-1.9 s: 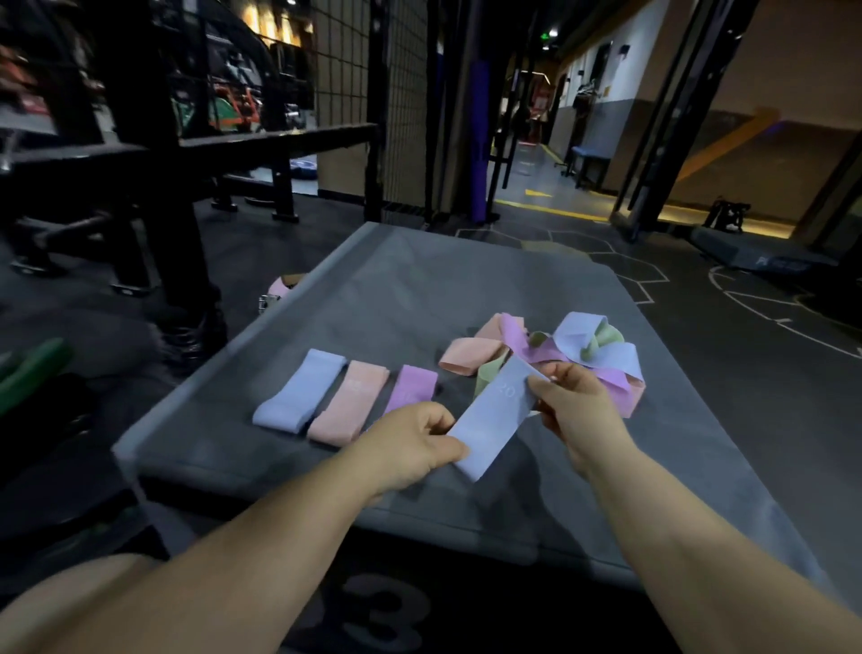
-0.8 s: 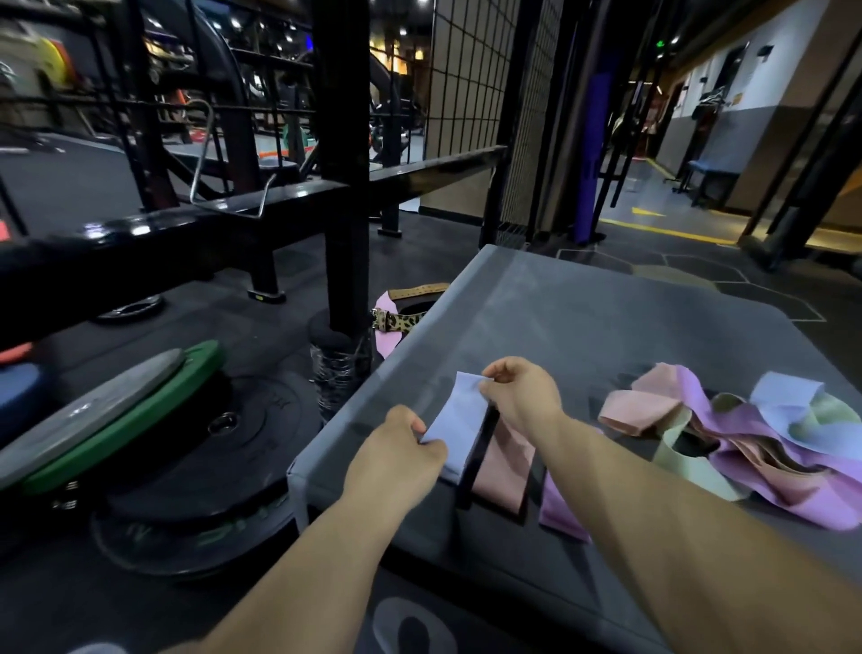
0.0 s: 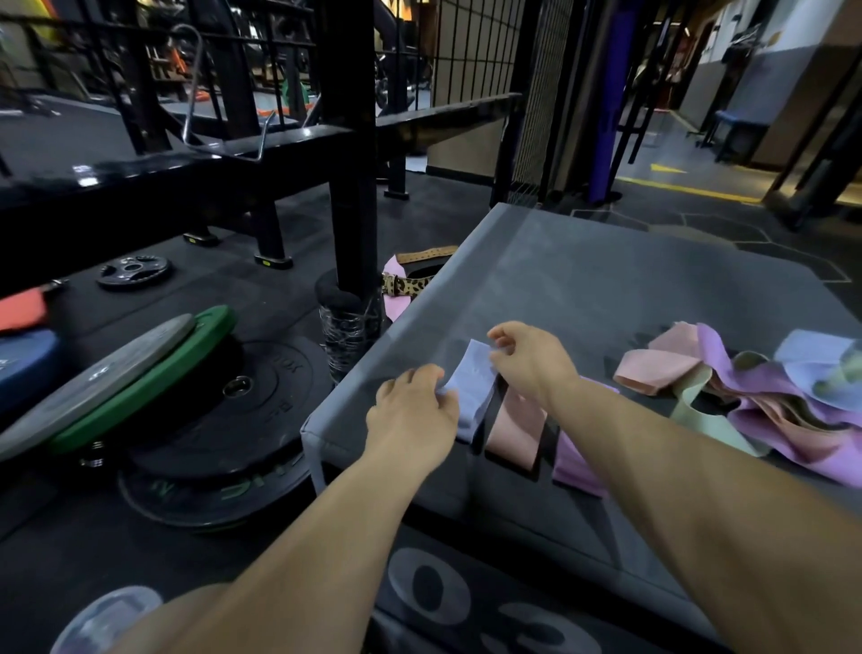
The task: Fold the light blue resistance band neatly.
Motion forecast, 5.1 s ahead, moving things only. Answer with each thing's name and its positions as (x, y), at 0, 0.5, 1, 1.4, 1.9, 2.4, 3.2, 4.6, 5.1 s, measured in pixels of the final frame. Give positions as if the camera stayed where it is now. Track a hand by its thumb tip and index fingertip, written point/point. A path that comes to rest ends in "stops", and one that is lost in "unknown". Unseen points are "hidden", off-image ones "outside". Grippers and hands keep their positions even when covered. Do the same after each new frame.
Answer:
light blue resistance band: (818, 364) (818, 364) (818, 364) (818, 364) (818, 364) (818, 364) (828, 390) outside (849, 587)
left hand: (444, 386)/(440, 367) (449, 396)/(450, 385) (450, 400)/(448, 379) (473, 383)/(465, 354) (679, 447)/(660, 409) (798, 451)/(775, 395) (800, 356)/(791, 362) (802, 474)/(806, 486) (761, 505)/(751, 510)
right hand: (501, 352)/(488, 334) (474, 379)/(474, 342) (474, 380)/(474, 344) (518, 363)/(514, 329) (782, 463)/(759, 429) outside outside outside outside

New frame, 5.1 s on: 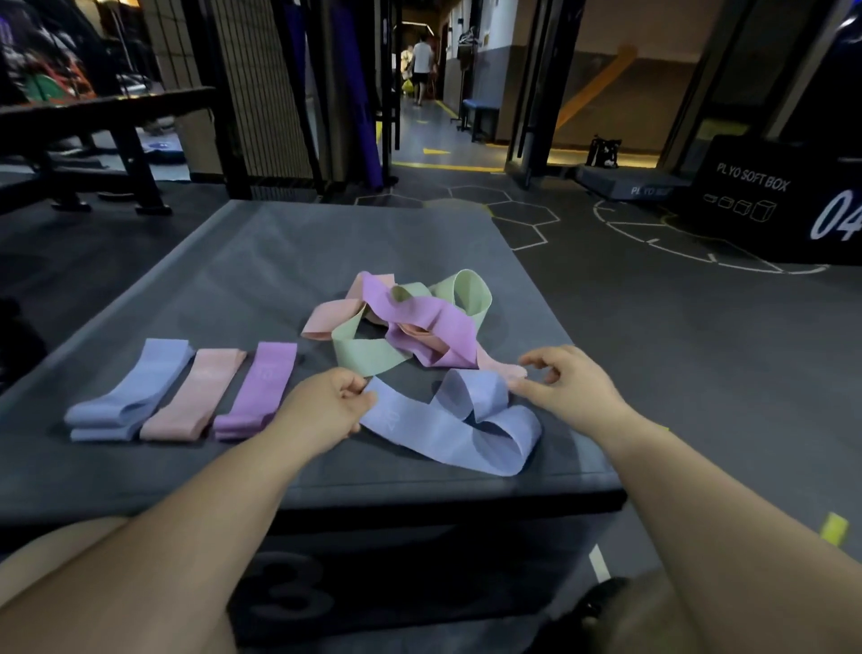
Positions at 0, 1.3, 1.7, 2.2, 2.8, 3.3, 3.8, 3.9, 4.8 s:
light blue resistance band: (451, 426) (446, 430) (448, 430) (447, 424) (452, 425) (460, 430) (452, 387) (449, 375) (461, 400)
left hand: (372, 393)/(368, 399) (373, 403)/(361, 410) (380, 400)/(371, 408) (371, 363)/(376, 391) (369, 392)/(377, 398) (373, 403)/(382, 405) (364, 375)/(372, 370) (359, 375)/(369, 368) (339, 400)/(360, 387)
right hand: (507, 383)/(516, 366) (495, 401)/(503, 412) (514, 379)/(496, 357) (511, 395)/(496, 381) (526, 369)/(524, 371) (522, 386)/(520, 387) (536, 351)/(530, 360) (541, 350)/(534, 357) (560, 373)/(576, 371)

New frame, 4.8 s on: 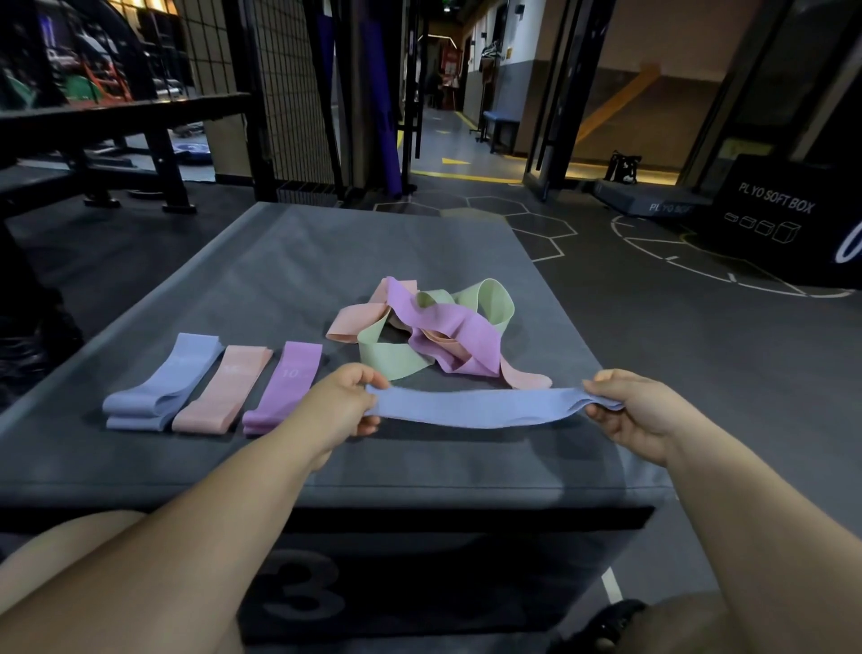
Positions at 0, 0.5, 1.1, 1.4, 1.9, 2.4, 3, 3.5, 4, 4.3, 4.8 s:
light blue resistance band: (485, 407) (488, 429) (480, 431) (455, 431) (474, 431) (486, 431) (470, 431) (415, 429) (520, 429) (417, 409) (441, 403)
left hand: (364, 401)/(386, 389) (365, 418)/(380, 394) (404, 419)/(413, 391) (432, 439)/(434, 396) (431, 444)/(432, 398) (432, 445)/(433, 398) (410, 415)/(405, 386) (388, 416)/(368, 403) (364, 408)/(385, 380) (400, 443)/(383, 376) (415, 440)/(409, 379)
right hand: (585, 385)/(601, 384) (584, 413)/(584, 400) (540, 406)/(529, 400) (469, 437)/(456, 424) (522, 456)/(489, 411) (558, 459)/(529, 407) (525, 419)/(516, 413) (432, 426)/(413, 421) (395, 401)/(410, 414) (411, 384)/(406, 389) (456, 373)/(454, 374)

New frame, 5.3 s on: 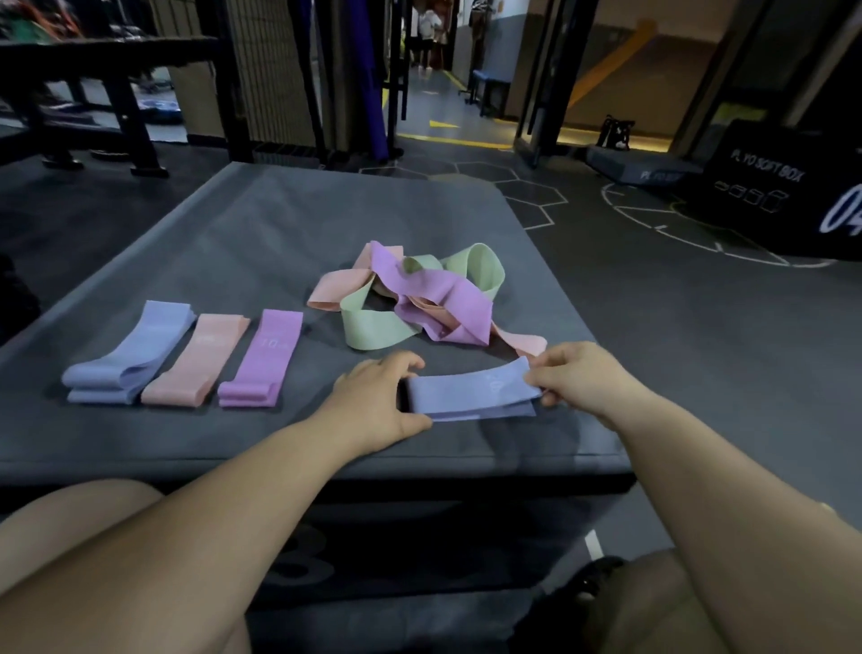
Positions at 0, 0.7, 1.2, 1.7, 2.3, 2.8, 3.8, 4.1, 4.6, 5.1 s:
light blue resistance band: (471, 394) (470, 399) (471, 400) (474, 401) (466, 402) (464, 402) (473, 400) (472, 390) (451, 366) (370, 357)
left hand: (429, 417)/(420, 360) (427, 419)/(416, 364) (432, 416)/(423, 363) (447, 423)/(458, 364) (444, 426)/(450, 377) (444, 429)/(450, 379) (434, 387)/(436, 350) (419, 388)/(415, 381) (414, 386)/(408, 362) (338, 382)/(329, 390)
right hand: (531, 380)/(531, 382) (527, 391)/(515, 372) (536, 391)/(520, 375) (517, 382)/(504, 357) (488, 419)/(495, 369) (490, 417)/(495, 369) (521, 395)/(526, 385) (523, 377)/(524, 363) (495, 332)/(500, 320) (410, 314)/(407, 309)

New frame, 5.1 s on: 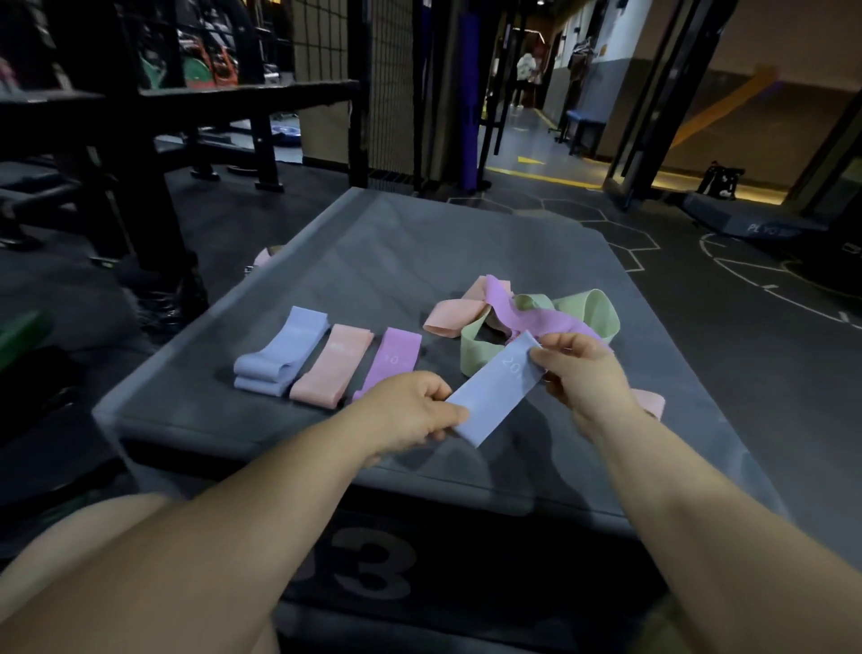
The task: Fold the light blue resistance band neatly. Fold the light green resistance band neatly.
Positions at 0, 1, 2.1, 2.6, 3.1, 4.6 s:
light blue resistance band: (494, 390) (280, 318) (282, 339) (278, 347) (276, 348) (295, 339)
purple resistance band: (536, 320) (536, 320) (536, 320) (536, 320) (536, 320) (548, 334)
left hand: (467, 410)/(457, 416) (254, 331)/(243, 327) (256, 338)/(266, 339) (252, 353)/(250, 369) (251, 352)/(250, 366) (526, 386)/(520, 360)
right hand: (532, 352)/(531, 348) (320, 287)/(318, 280) (290, 321)/(292, 299) (289, 324)/(294, 305) (292, 324)/(295, 304) (600, 361)/(591, 360)

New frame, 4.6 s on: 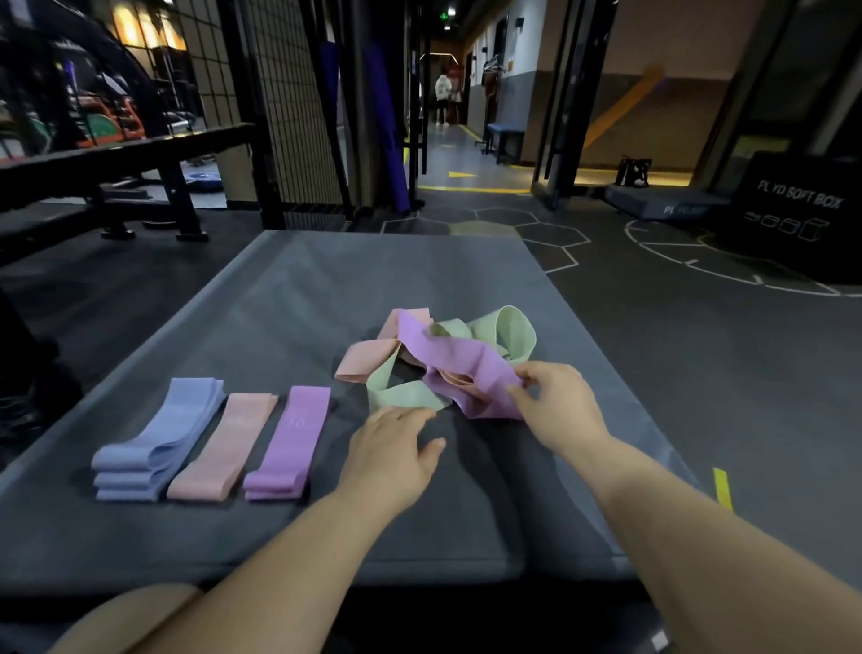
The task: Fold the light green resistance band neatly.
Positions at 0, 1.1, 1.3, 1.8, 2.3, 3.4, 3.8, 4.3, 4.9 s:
purple resistance band: (465, 361) (471, 415) (467, 413) (467, 419) (470, 420) (493, 404) (537, 377) (507, 449) (534, 487)
pink resistance band: (462, 382) (503, 406) (517, 409) (510, 409) (514, 408) (513, 406) (512, 406) (466, 413) (500, 427)
light green resistance band: (397, 391) (397, 391) (397, 391) (397, 391) (397, 391) (423, 412) (416, 411) (384, 410) (384, 410)
left hand: (440, 428)/(434, 399) (468, 434)/(465, 393) (478, 457)/(482, 429) (478, 463)/(476, 456) (471, 453)/(472, 444) (419, 418)/(410, 431) (388, 401)/(378, 414) (439, 434)/(444, 388) (489, 474)/(498, 420)
right hand: (515, 385)/(508, 384) (501, 450)/(502, 425) (500, 451)/(513, 449) (491, 440)/(502, 432) (505, 437)/(494, 439) (515, 424)/(535, 401) (577, 385)/(592, 404) (509, 449)/(547, 454) (541, 491)/(536, 471)

